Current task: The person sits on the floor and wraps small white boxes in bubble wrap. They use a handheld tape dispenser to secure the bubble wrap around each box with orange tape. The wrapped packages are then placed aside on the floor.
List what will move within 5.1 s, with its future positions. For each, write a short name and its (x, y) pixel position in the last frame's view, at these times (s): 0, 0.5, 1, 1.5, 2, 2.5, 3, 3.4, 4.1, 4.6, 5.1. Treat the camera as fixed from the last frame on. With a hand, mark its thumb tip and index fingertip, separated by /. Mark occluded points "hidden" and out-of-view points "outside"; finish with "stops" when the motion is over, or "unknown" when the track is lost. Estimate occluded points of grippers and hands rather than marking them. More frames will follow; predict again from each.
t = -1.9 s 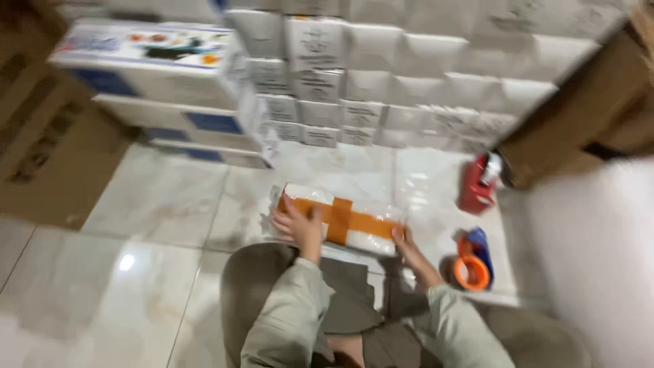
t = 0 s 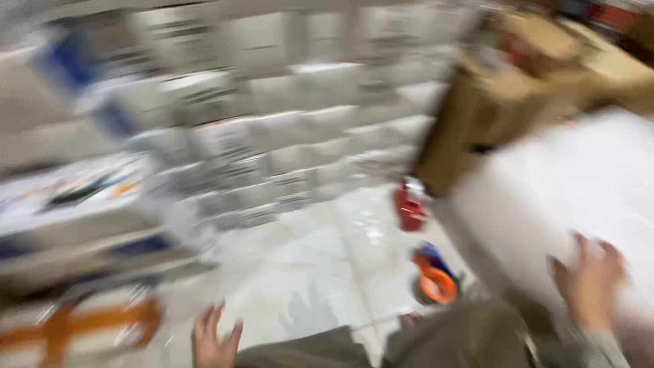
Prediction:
clear bubble wrap sheet: (567, 194) (642, 225) (522, 258) (333, 272) (328, 277) (325, 279) (328, 274) (309, 273) (326, 285) stops
white and blue aquarium filter box: (72, 210) (72, 210) (72, 210) (72, 210) (72, 210) (72, 210) (72, 210) (72, 210) (59, 205) (125, 223) (337, 264)
right hand: (550, 264)/(571, 239) (595, 272)/(597, 262) (440, 284)/(429, 272) (368, 281)/(355, 267) (413, 283)/(418, 261) (363, 309)/(358, 281) (363, 314)/(358, 285) (364, 310)/(359, 280) (115, 224)/(120, 169) (166, 238)/(178, 196) (389, 245)/(394, 234)

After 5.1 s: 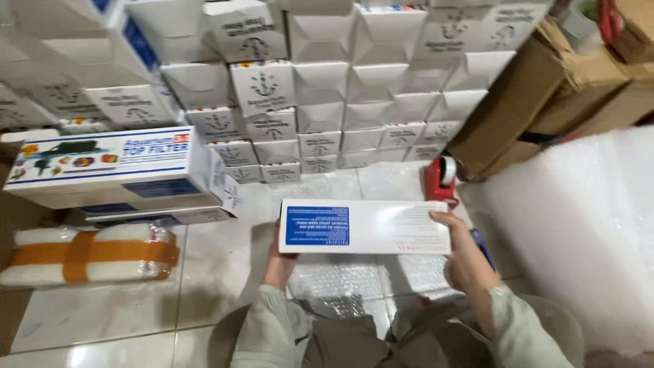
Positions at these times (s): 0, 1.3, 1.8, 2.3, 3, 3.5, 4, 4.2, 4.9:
clear bubble wrap sheet: (363, 261) (363, 261) (363, 261) (359, 244) (359, 238) (359, 230) (360, 224) stops
left hand: (284, 225)/(289, 223) (299, 230)/(306, 225) (305, 228)/(309, 226) (351, 304)/(354, 283) (310, 261)/(315, 261) (366, 237)/(358, 233) (366, 229)/(354, 229) (356, 233)/(341, 233) (329, 235)/(320, 243)
right hand: (430, 216)/(434, 204) (422, 216)/(408, 214) (421, 216)/(407, 215) (412, 252)/(412, 250) (404, 237)/(403, 237) (401, 229)/(404, 227) (360, 237)/(361, 210) (358, 237)/(360, 205) (361, 237)/(361, 205)

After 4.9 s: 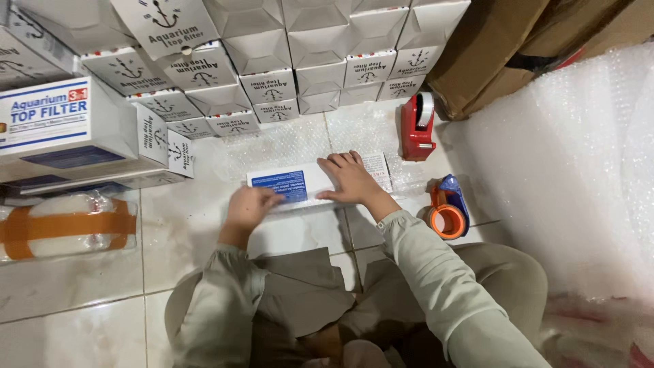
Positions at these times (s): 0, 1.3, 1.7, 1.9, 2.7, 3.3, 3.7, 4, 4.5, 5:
clear bubble wrap sheet: (319, 182) (319, 212) (319, 212) (319, 212) (323, 201) (320, 192) (321, 183) (329, 196) (322, 195) (326, 213)
white and blue aquarium filter box: (319, 183) (323, 185) (324, 186) (325, 187) (323, 186) (321, 187) (321, 185) (328, 203) (326, 211) (323, 214)
left hand: (283, 198)/(275, 207) (256, 198)/(267, 190) (253, 200)/(265, 193) (255, 208)/(254, 198) (269, 240)/(279, 237) (329, 201)/(316, 197) (321, 195)/(313, 172) (321, 178)/(314, 182) (305, 171)/(304, 160) (301, 203)/(304, 203)
right hand: (316, 199)/(318, 162) (392, 170)/(378, 171) (392, 170)/(381, 170) (404, 178)/(397, 177) (376, 208)/(373, 207) (370, 190)/(374, 184) (319, 201)/(322, 164) (317, 215)/(325, 181) (319, 224)/(323, 189) (317, 224)/(330, 194)

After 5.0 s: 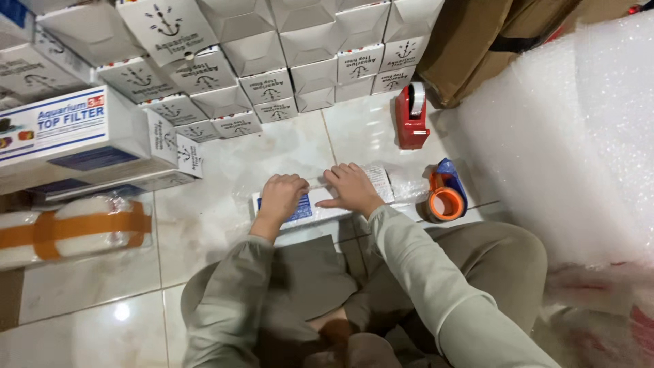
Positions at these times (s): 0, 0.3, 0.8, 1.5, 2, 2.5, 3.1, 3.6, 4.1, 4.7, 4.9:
left hand: (301, 188)/(304, 189) (215, 212)/(225, 212) (329, 208)/(321, 190) (318, 192)/(318, 190) (320, 201)/(321, 193) (324, 206)/(322, 193) (324, 206)/(321, 192) (325, 202)/(321, 192) (321, 205)/(315, 199) (322, 206)/(319, 192) (276, 186)/(277, 177)
right hand: (317, 207)/(328, 178) (318, 207)/(330, 183) (325, 201)/(329, 182) (329, 230)/(322, 216) (333, 216)/(322, 212) (423, 126)/(424, 127) (422, 143)/(422, 141) (423, 120)/(443, 98) (320, 190)/(328, 187) (326, 206)/(328, 204) (298, 223)/(289, 191)

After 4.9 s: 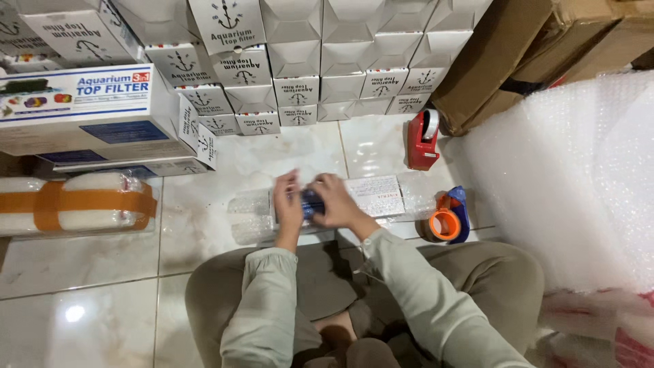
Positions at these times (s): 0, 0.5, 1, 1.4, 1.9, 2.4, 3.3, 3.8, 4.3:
clear bubble wrap sheet: (335, 204) (325, 218) (374, 204) (400, 209) (394, 200) (384, 207) (403, 215) (398, 212) (398, 217)
white and blue aquarium filter box: (337, 202) (330, 218) (372, 217) (399, 218) (392, 211) (382, 217) (402, 216) (398, 213) (397, 219)
left hand: (297, 185)/(299, 177) (247, 273)/(215, 265) (378, 253)/(357, 226) (411, 256)/(394, 222) (405, 245)/(399, 216) (400, 226)/(391, 200) (395, 218)/(415, 198) (410, 222)/(421, 219) (395, 238)/(415, 235)
right hand: (313, 223)/(309, 191) (323, 245)/(325, 178) (393, 243)/(410, 219) (411, 241)/(433, 180) (430, 239)/(430, 211) (404, 207)/(400, 197) (411, 202)/(412, 198) (414, 197)/(400, 184) (430, 147)/(428, 153)

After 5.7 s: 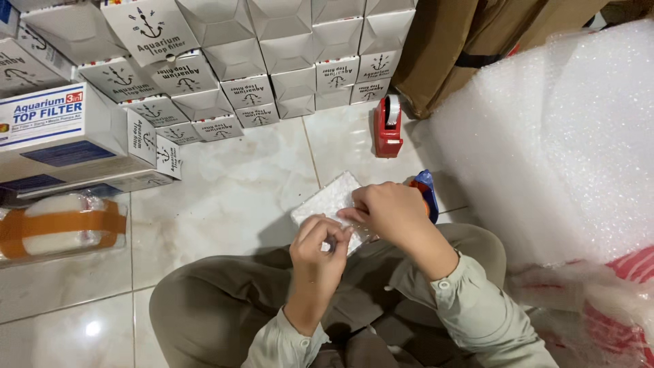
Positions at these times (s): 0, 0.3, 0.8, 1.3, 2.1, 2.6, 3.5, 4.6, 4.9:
clear bubble wrap sheet: (337, 217) (333, 218) (335, 256) (328, 191) (319, 187) (325, 186) (328, 201) (332, 204) (329, 198)
white and blue aquarium filter box: (337, 219) (333, 220) (335, 256) (323, 202) (320, 196) (324, 194) (328, 202) (331, 206) (329, 199)
left hand: (347, 227)/(341, 242) (349, 229)/(336, 231) (292, 248)/(283, 241) (345, 257)/(279, 215) (309, 191)/(293, 173) (311, 192)/(313, 147) (329, 218)/(343, 211) (339, 227)/(346, 227) (340, 220)/(351, 222)
right hand: (341, 212)/(372, 216) (347, 231)/(372, 222) (391, 234)/(353, 209) (356, 232)/(361, 189) (325, 177)/(346, 151) (331, 177)/(333, 155) (352, 159)/(345, 151) (373, 162)/(370, 160) (342, 192)/(342, 198)

